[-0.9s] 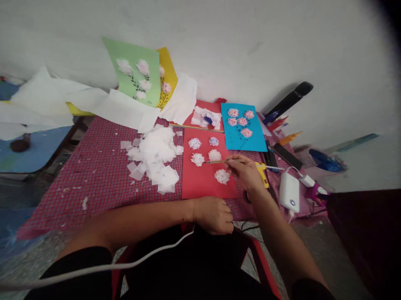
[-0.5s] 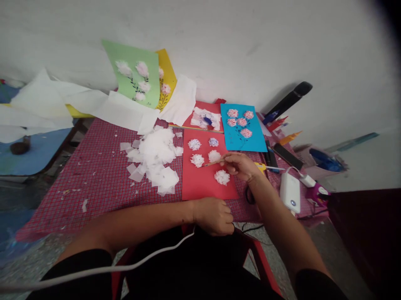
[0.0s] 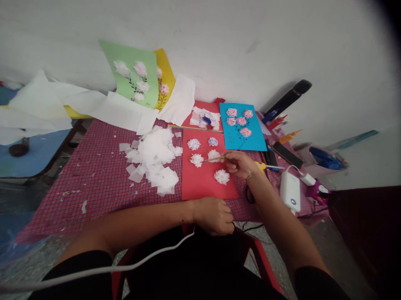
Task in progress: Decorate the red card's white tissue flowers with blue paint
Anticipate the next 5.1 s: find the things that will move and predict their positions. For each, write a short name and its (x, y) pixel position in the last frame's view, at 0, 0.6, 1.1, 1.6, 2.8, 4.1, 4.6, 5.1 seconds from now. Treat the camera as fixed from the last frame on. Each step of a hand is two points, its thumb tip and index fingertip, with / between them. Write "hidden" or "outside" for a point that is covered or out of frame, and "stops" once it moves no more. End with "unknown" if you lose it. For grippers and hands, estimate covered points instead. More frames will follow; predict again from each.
thin wooden paintbrush: (216, 158) (217, 160) (220, 156) (216, 172) (222, 164) (220, 161) (218, 121) (219, 121)
right hand: (226, 157)/(224, 156) (229, 157)/(227, 156) (233, 157)/(230, 156) (220, 177)/(213, 171) (225, 171)/(218, 164) (218, 163)/(212, 162) (218, 122)/(214, 121) (222, 123)/(219, 121)

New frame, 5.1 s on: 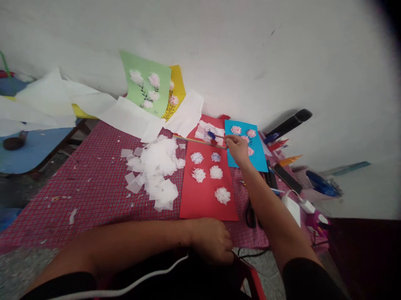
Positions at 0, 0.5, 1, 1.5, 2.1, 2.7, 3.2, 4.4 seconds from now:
thin wooden paintbrush: (224, 137) (232, 152) (223, 175) (223, 176) (223, 177) (212, 175) stops
right hand: (227, 140)/(224, 138) (238, 156)/(235, 153) (221, 175)/(217, 174) (223, 177)/(219, 175) (219, 178)/(215, 177) (214, 175)/(207, 175) stops

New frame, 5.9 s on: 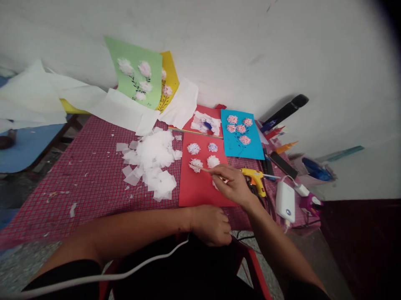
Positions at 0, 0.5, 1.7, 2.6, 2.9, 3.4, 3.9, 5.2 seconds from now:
thin wooden paintbrush: (207, 171) (207, 172) (214, 176) (216, 170) (216, 172) (216, 171) (218, 169) (220, 126)
right hand: (215, 176)/(208, 175) (213, 178)/(204, 176) (221, 183)/(215, 181) (222, 173)/(219, 170) (220, 174)/(217, 172) (220, 173)/(218, 171) (223, 172)/(221, 169) (221, 127)/(217, 126)

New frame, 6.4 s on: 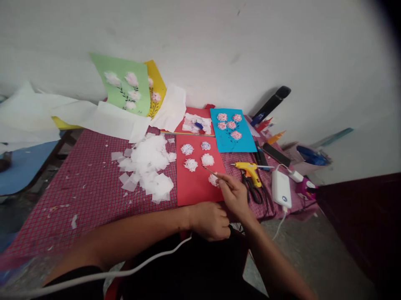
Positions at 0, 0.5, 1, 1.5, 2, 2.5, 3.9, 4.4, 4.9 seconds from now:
thin wooden paintbrush: (217, 175) (211, 174) (211, 173) (210, 176) (210, 176) (208, 176) (208, 174) stops
right hand: (221, 181)/(216, 177) (213, 178)/(208, 174) (214, 178)/(209, 173) (214, 184)/(207, 178) (214, 182)/(207, 177) (213, 184)/(207, 178) (211, 178)/(204, 174) (209, 176)/(203, 173) (208, 174)/(202, 171)

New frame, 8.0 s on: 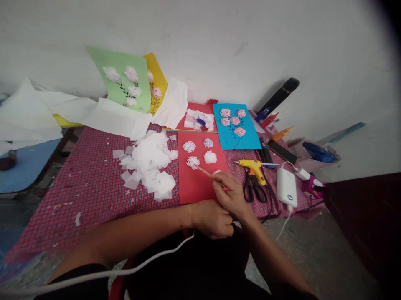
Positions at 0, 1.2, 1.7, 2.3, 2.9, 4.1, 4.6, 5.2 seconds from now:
thin wooden paintbrush: (211, 176) (214, 172) (222, 130) (215, 122) (222, 143) (214, 162) (213, 162) (209, 162)
right hand: (216, 182)/(209, 179) (220, 181)/(214, 178) (223, 132)/(218, 131) (218, 125)/(214, 122) (229, 144)/(228, 141) (217, 156)/(218, 159) (216, 156)/(218, 159) (213, 155)/(214, 159)

